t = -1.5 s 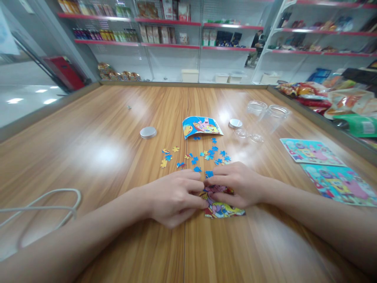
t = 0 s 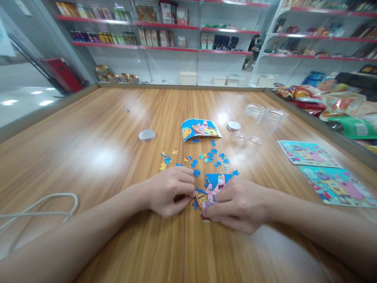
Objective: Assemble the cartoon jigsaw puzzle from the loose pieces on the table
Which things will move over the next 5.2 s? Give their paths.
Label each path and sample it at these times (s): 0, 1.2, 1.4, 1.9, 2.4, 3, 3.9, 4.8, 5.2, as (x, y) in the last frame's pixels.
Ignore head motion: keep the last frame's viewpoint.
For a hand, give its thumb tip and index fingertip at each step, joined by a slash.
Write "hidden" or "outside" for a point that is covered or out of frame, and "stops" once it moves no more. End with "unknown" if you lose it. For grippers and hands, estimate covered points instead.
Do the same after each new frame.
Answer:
blue and red puzzle piece: (179, 165) (179, 165) (179, 165) (178, 168) (165, 179) hidden hidden hidden hidden
left hand: (192, 197)/(194, 205) (175, 186)/(172, 190) (171, 161)/(176, 162) (169, 168)/(178, 170) (161, 175)/(158, 183) (172, 205)/(168, 215) (180, 220)/(183, 216) (193, 215)/(197, 216) (197, 219)/(200, 222)
right hand: (220, 218)/(208, 219) (220, 221)/(210, 223) (219, 221)/(209, 223) (218, 221)/(208, 223) (218, 220)/(214, 225) (217, 220)/(216, 224) (217, 220)/(214, 224) stops

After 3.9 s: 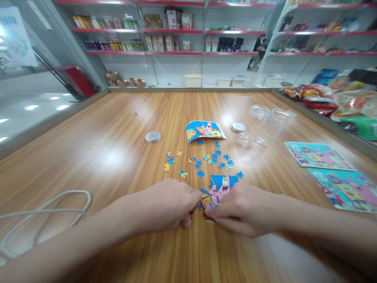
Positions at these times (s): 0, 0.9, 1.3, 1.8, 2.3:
left hand: (185, 219)/(188, 215) (197, 215)/(201, 216) (201, 219)/(204, 222) (187, 222)/(183, 228) (191, 224)/(183, 228)
right hand: (222, 220)/(218, 225) (222, 218)/(218, 221) (222, 218)/(217, 222) (222, 222)/(221, 223) (243, 237)/(220, 225)

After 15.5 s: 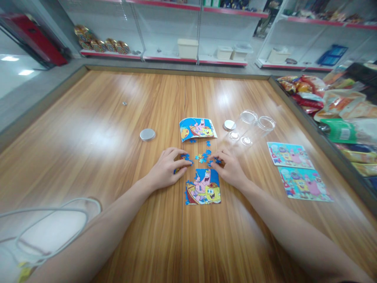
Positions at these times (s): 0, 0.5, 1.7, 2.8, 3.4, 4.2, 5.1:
left hand: (185, 168)/(192, 165) (179, 164)/(189, 160) (185, 169)/(191, 164) (188, 176)/(197, 169) (190, 188)/(200, 182) (190, 188)/(200, 182) (171, 155)/(177, 155)
right hand: (213, 163)/(210, 160) (219, 159)/(214, 158) (214, 161)/(211, 159) (212, 168)/(207, 162) (215, 179)/(203, 167) (220, 166)/(207, 160) (219, 161)/(213, 159)

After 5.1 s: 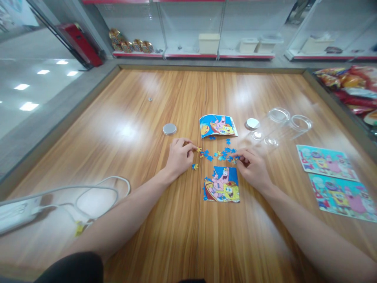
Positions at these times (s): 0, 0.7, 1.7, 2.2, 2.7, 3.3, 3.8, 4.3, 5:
blue puzzle piece: hidden hidden hidden (245, 172) (245, 172) (235, 166) (235, 164) stops
left hand: (190, 150)/(196, 150) (198, 155)/(204, 150) (204, 163)/(211, 157) (204, 163)/(211, 157) (204, 163)/(210, 157) (193, 146)/(196, 141) (232, 217)/(238, 190) (227, 214)/(239, 193) (219, 198)/(235, 189)
right hand: (239, 161)/(233, 158) (233, 160)/(230, 158) (242, 157)/(235, 156) (246, 152)/(242, 150) (240, 167)/(236, 163) (235, 168)/(235, 165) (237, 164)/(236, 164) (237, 163)/(233, 161) (235, 164)/(231, 161)

